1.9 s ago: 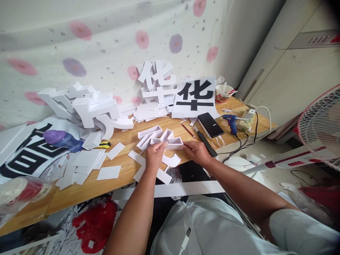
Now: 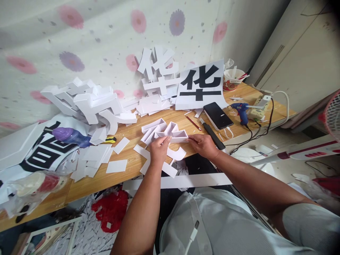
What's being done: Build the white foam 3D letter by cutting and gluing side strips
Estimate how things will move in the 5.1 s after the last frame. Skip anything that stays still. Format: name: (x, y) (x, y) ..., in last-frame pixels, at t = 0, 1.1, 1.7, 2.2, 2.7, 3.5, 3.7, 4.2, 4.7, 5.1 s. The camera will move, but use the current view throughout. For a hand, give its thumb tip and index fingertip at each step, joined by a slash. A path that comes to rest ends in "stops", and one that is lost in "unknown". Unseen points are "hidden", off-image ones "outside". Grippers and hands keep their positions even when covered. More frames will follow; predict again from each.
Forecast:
black utility knife: (213, 136) (213, 136) (213, 136) (213, 136) (213, 136) (213, 136) (213, 136) (213, 136) (214, 134) (224, 140)
left hand: (170, 137)/(170, 137) (170, 138)/(171, 138) (170, 138)/(170, 137) (170, 138)/(170, 137) (170, 138)/(170, 137) (170, 138)/(170, 138) (170, 138)/(170, 137) (170, 138)/(169, 135) (170, 140)/(178, 135) (174, 146)/(181, 142)
right hand: (188, 140)/(186, 139) (187, 142)/(187, 140) (187, 142)/(187, 140) (186, 142)/(186, 139) (186, 140)/(186, 139) (186, 139)/(187, 141) (187, 141)/(185, 139) (209, 143)/(202, 139) (214, 139)/(210, 130) (220, 142)/(218, 132)

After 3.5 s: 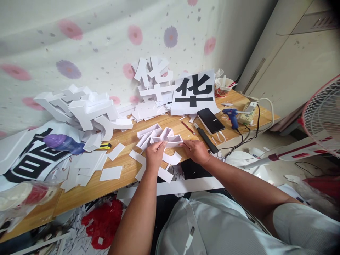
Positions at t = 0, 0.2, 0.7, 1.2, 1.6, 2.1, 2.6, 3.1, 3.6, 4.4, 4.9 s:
short white foam strip: (173, 145) (173, 144) (173, 145) (174, 145) (174, 147) (184, 154) (196, 149) (198, 145) stops
black utility knife: (207, 140) (207, 140) (207, 140) (209, 139) (219, 145) (227, 166) (228, 162) stops
left hand: (166, 143)/(166, 143) (166, 143)/(166, 142) (165, 142)/(165, 140) (166, 145)/(174, 140) (170, 151)/(177, 147) (186, 159)/(189, 157) (200, 155)/(202, 151) (201, 150)/(204, 147) stops
right hand: (181, 144)/(182, 146) (183, 146)/(181, 143) (203, 147)/(197, 143) (208, 143)/(204, 134) (213, 146)/(211, 136) (216, 160)/(211, 156) (217, 162)/(212, 155) (218, 166)/(214, 156) stops

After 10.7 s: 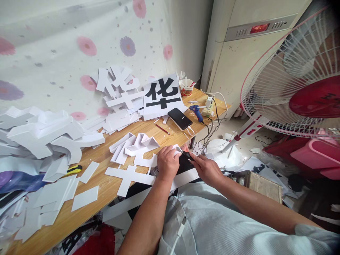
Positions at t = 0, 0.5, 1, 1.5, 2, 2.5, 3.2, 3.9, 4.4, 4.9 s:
black utility knife: (192, 159) (192, 159) (192, 159) (192, 159) (192, 159) (191, 159) (188, 160) (188, 163) (197, 171) (199, 173)
right hand: (193, 161)/(189, 153) (192, 161)/(188, 153) (193, 161)/(189, 153) (192, 160)/(188, 152) (192, 160)/(188, 153) (191, 159)/(187, 150) (190, 159)/(187, 150) (191, 155)/(187, 147) (196, 154)/(194, 161) (194, 156)/(193, 162)

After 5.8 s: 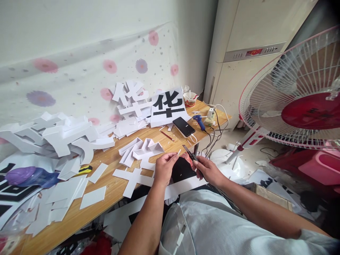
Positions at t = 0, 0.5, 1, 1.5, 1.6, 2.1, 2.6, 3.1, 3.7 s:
short white foam strip: (176, 155) (168, 159) (148, 164) (153, 154) (155, 154) stops
black utility knife: (194, 159) (194, 156) (175, 138) (171, 143) stops
left hand: (178, 155)/(177, 154) (169, 153)/(171, 155) (151, 161)/(151, 161) (152, 158)/(156, 154) (153, 157)/(157, 154) (152, 156)/(157, 154) (153, 153)/(154, 150) (152, 154)/(153, 148) (149, 155)/(153, 150)
right hand: (193, 160)/(195, 167) (194, 160)/(191, 157) (183, 145)/(178, 143) (173, 146)/(168, 144) (171, 149)/(166, 146) (166, 154)/(160, 150) stops

